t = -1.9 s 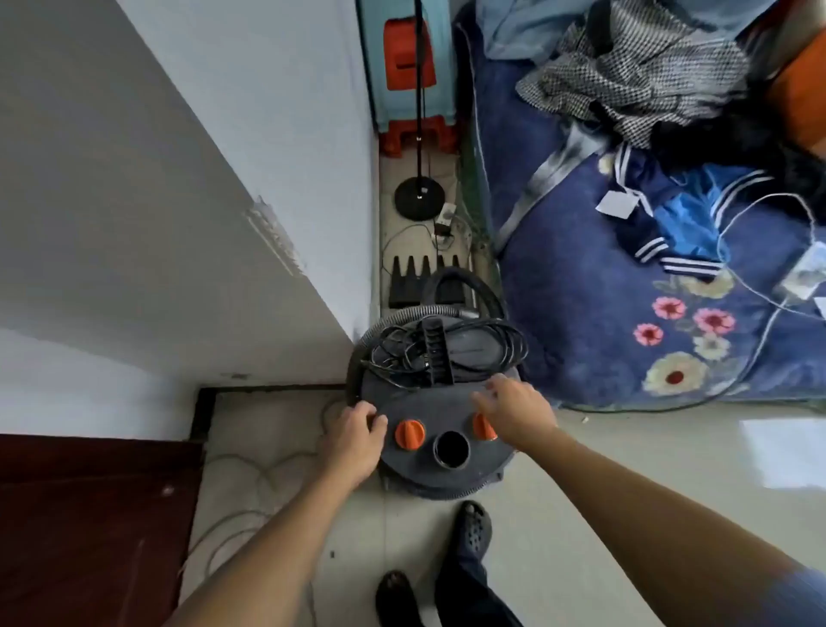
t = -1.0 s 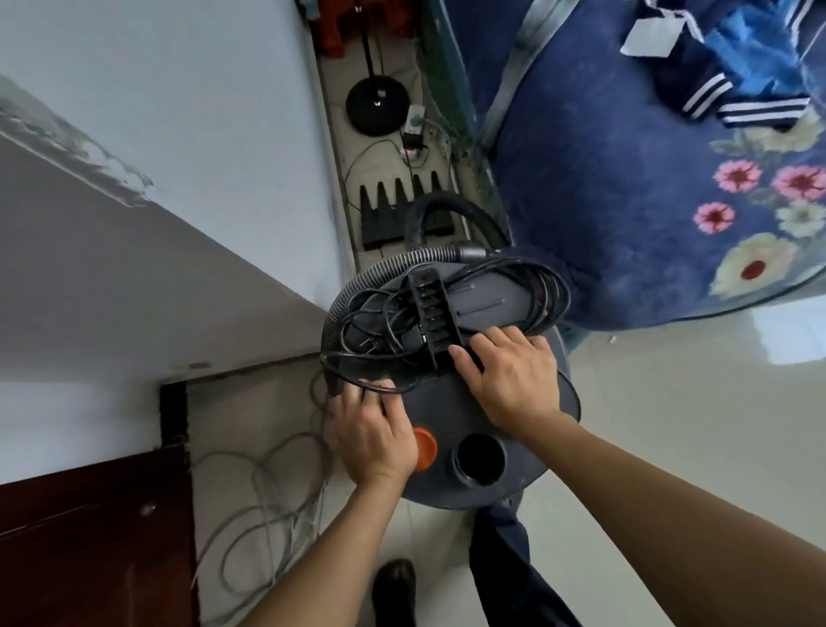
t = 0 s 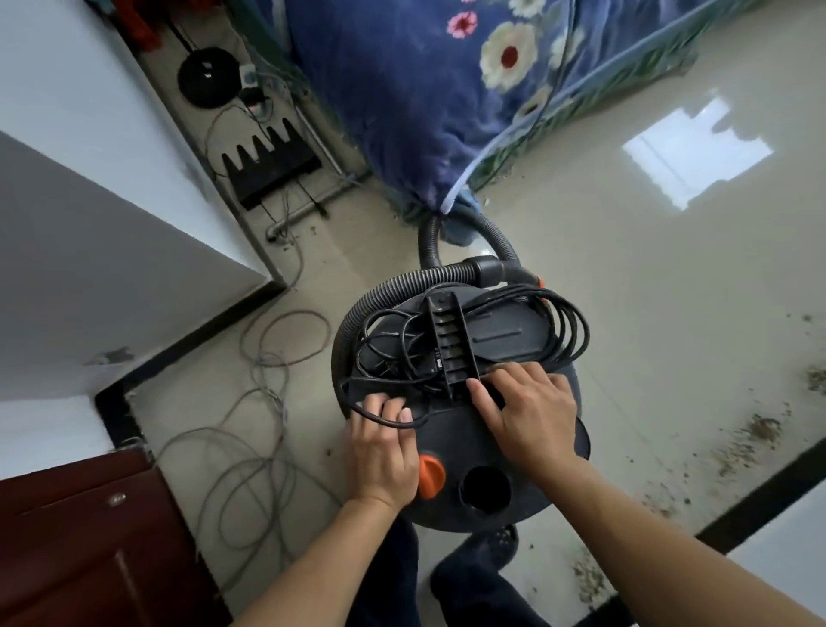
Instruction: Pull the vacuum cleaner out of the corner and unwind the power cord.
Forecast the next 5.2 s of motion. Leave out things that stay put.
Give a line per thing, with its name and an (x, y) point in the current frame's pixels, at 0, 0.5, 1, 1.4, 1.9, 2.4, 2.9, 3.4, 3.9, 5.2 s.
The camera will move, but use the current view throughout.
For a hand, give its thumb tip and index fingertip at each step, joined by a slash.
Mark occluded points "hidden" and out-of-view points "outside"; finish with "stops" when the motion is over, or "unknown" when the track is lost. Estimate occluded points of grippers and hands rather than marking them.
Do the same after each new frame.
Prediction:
grey canister vacuum cleaner: (462, 401) (590, 297) (706, 156) outside outside outside outside outside outside outside
black power cord with plug: (454, 341) (454, 341) (454, 341) (454, 341) (454, 341) (454, 341) (454, 341) (454, 341) (454, 341) outside
left hand: (399, 409)/(402, 409) (540, 273)/(522, 286) (678, 86)/(643, 125) outside/(758, 26) outside outside outside outside outside outside
right hand: (475, 378)/(493, 390) (629, 270)/(622, 295) (766, 121)/(745, 158) outside outside outside outside outside outside outside

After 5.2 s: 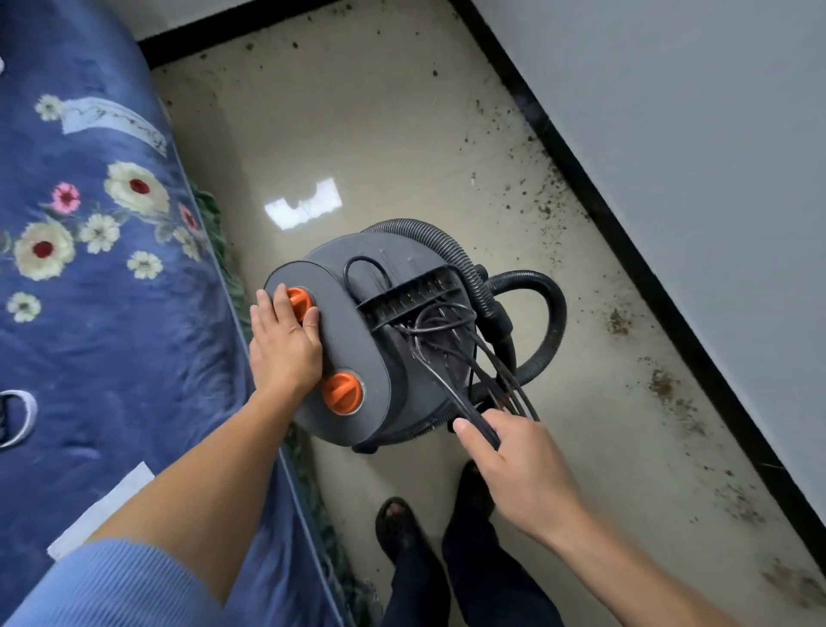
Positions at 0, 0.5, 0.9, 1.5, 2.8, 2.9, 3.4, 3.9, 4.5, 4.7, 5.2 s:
grey canister vacuum cleaner: (381, 336) (405, 351) (404, 347) (407, 346) (370, 345) (364, 340) (347, 343) stops
black power cord with plug: (465, 368) (497, 400) (497, 409) (493, 407) (432, 379) (424, 370) (400, 335) (338, 234) (406, 140) (481, 130) (550, 274)
left hand: (310, 306)/(278, 286) (413, 306)/(403, 271) (459, 336)/(416, 275) (471, 352)/(431, 259) (395, 321)/(394, 292) (401, 319)/(391, 286) (364, 280)/(361, 261) (328, 198)/(324, 181) (411, 82)/(428, 65) (475, 84)/(489, 71) (510, 260)/(498, 241)
right hand: (458, 416)/(499, 456) (468, 457)/(482, 458) (475, 373)/(454, 401) (528, 375)/(533, 373) (437, 332)/(452, 353) (427, 324)/(440, 349) (412, 309)/(437, 309) (407, 292)/(388, 254) (450, 306)/(463, 252) (472, 228)/(485, 212) (585, 305)/(604, 296)

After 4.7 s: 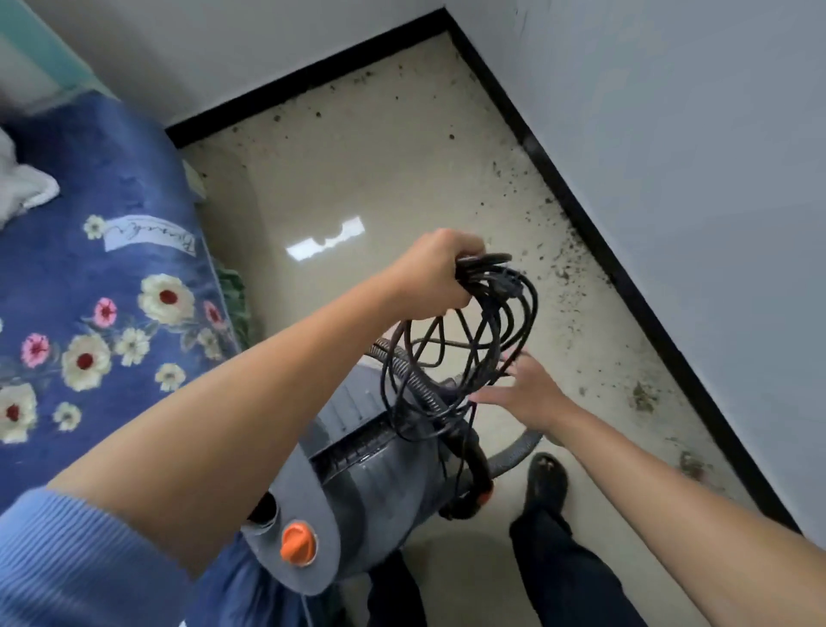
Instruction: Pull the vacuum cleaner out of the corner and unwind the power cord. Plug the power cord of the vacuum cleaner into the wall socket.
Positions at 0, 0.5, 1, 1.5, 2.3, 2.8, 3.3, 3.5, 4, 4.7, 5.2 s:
black power cord with plug: (462, 336) (538, 482) outside outside outside outside outside outside outside (812, 104) outside
left hand: (456, 290)/(469, 281) (489, 477)/(475, 461) outside outside outside outside outside outside/(737, 608) (823, 413)/(796, 380) (576, 105)/(568, 111) outside
right hand: (463, 395)/(480, 360) (573, 495)/(592, 490) outside outside outside outside outside outside outside outside outside

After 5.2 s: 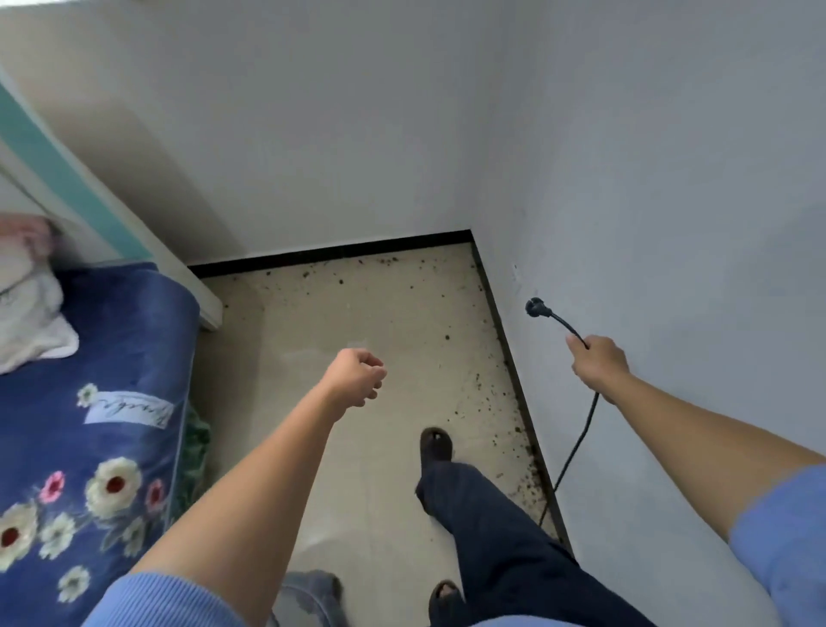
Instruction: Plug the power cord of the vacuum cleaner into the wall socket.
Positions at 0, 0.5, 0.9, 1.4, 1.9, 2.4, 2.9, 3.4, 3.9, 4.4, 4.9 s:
black power cord with plug: (583, 427) (502, 259) (439, 212) (449, 244) (450, 275) (450, 282) (451, 281) (451, 282) outside stops
left hand: (379, 372)/(382, 372) (363, 205)/(365, 208) (381, 155)/(382, 153) (451, 173)/(452, 174) (485, 224)/(483, 226) (506, 235)/(505, 237) (510, 235)/(505, 235) (510, 235)/(505, 236) (483, 229)/(480, 232) (435, 266)/(430, 265) (355, 442)/(350, 437)
right hand: (570, 334)/(574, 363) (502, 191)/(501, 206) (459, 181)/(459, 181) (470, 229)/(466, 230) (492, 275)/(487, 270) (500, 282)/(497, 278) (504, 281)/(501, 277) (511, 281)/(505, 282) (465, 297)/(459, 306) (342, 336)/(334, 339) (215, 482)/(212, 484)

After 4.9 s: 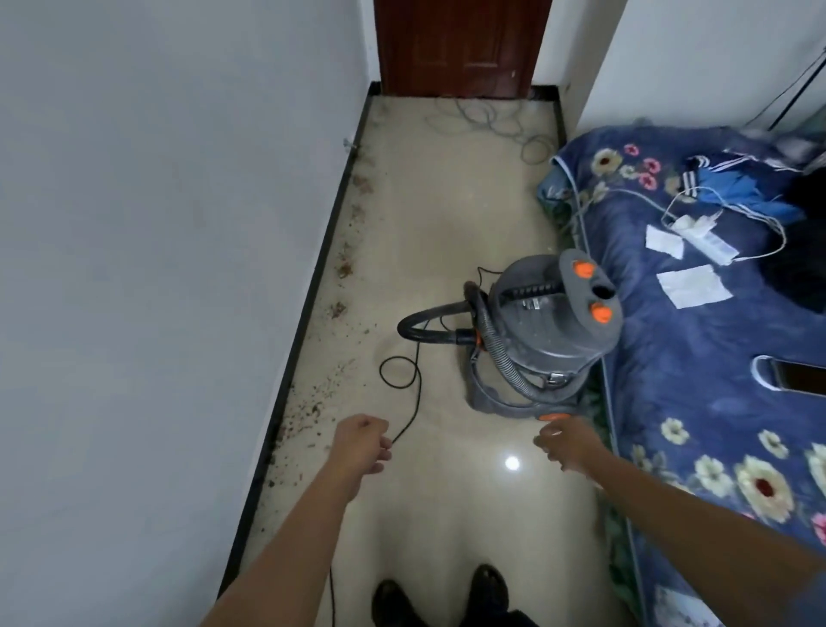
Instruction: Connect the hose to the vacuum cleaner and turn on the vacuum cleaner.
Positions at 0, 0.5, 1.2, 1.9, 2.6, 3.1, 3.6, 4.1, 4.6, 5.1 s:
ribbed vacuum hose with black and orange nozzle: (488, 334) (488, 334) (474, 322) (455, 314) (539, 327) (514, 209) (424, 237) (327, 290) (366, 311) (284, 277)
left hand: (383, 425)/(388, 432) (442, 311)/(444, 314) (476, 279)/(475, 287) (470, 258)/(461, 267) (521, 263)/(518, 272) (439, 248)/(448, 247) (432, 262)/(421, 263) (367, 273)/(377, 284) (332, 318)/(349, 286) (291, 284)/(270, 296)
right hand: (537, 448)/(541, 448) (539, 349)/(538, 349) (535, 280)/(539, 287) (534, 280)/(540, 294) (618, 308)/(609, 311) (541, 123)/(544, 129) (458, 185)/(450, 198) (472, 322)/(468, 345) (503, 205)/(510, 206) (464, 209)/(457, 212)

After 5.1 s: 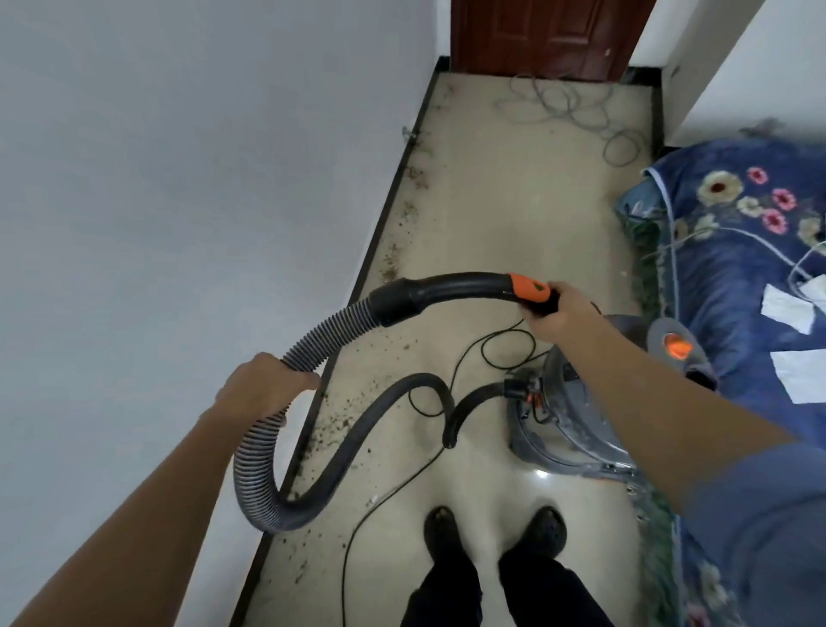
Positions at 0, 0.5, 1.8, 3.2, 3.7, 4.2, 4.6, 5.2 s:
ribbed vacuum hose with black and orange nozzle: (316, 346) (419, 372) (562, 326) (576, 339) (575, 344) (573, 336) (526, 282) (344, 336)
left hand: (319, 383)/(294, 393) (421, 394)/(418, 379) (563, 339)/(558, 333) (576, 355)/(570, 347) (583, 358)/(571, 353) (580, 350)/(570, 341) (537, 300)/(536, 276) (354, 347)/(339, 349)
right hand: (538, 286)/(530, 289) (576, 300)/(581, 305) (688, 350)/(687, 348) (698, 409)/(714, 436) (698, 414)/(707, 407) (701, 388)/(713, 395) (596, 291)/(599, 277) (492, 258)/(499, 231)

